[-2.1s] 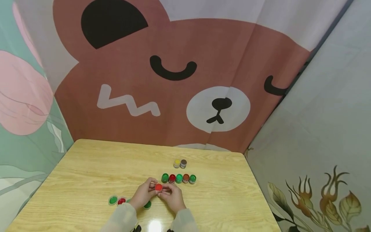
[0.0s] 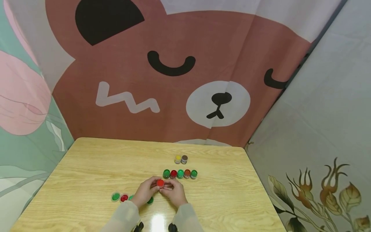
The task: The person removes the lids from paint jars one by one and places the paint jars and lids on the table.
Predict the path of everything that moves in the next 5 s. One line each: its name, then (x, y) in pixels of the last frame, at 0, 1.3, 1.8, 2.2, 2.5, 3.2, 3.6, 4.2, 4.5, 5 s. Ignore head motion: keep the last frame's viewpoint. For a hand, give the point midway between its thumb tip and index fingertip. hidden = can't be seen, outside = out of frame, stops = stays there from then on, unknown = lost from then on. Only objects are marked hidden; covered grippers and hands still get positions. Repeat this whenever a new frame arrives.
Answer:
bright red paint jar: (161, 186) (161, 184) (161, 184) (161, 185) (160, 184) (160, 181) (159, 178) (160, 176) stops
bright red jar lid: (161, 183) (160, 182) (161, 182) (159, 181) (151, 178) (119, 179) (106, 190) (104, 193) (105, 193) (107, 194)
left hand: (162, 184) (162, 183) (163, 184) (161, 182) (154, 180) (123, 177) (107, 187) (105, 194) stops
right hand: (162, 187) (162, 187) (162, 187) (162, 186) (162, 186) (161, 183) (161, 181) stops

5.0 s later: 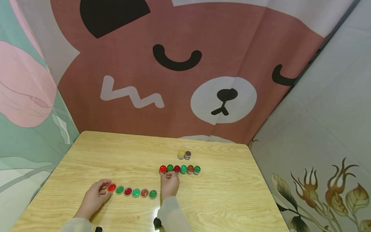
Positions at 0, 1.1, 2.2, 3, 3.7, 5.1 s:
left hand: (112, 188) (110, 187) (140, 163) (173, 154) (179, 154) (176, 156)
right hand: (165, 175) (166, 176) (186, 165) (187, 153) (184, 153) (181, 155)

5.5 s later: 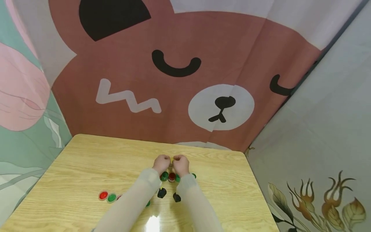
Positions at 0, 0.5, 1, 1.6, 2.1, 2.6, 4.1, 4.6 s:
yellow paint jar: (172, 164) (169, 168) (166, 188) (165, 193) stops
yellow jar lid: (172, 159) (169, 165) (166, 186) (165, 191) stops
left hand: (171, 160) (168, 166) (165, 185) (164, 190) stops
right hand: (175, 160) (172, 167) (170, 187) (170, 191) (170, 192) stops

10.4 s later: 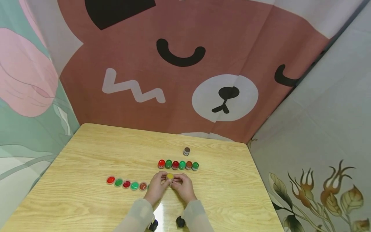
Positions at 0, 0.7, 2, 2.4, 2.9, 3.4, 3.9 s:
yellow paint jar: (170, 179) (170, 179) (170, 180) (170, 181) (169, 180) (177, 177) (195, 175)
yellow jar lid: (170, 176) (170, 176) (169, 177) (169, 174) (156, 172) (138, 169) (112, 171)
left hand: (171, 178) (173, 177) (174, 177) (172, 175) (159, 172) (140, 170) (115, 170)
right hand: (172, 180) (172, 181) (171, 181) (170, 181) (170, 181) (178, 179) (197, 176)

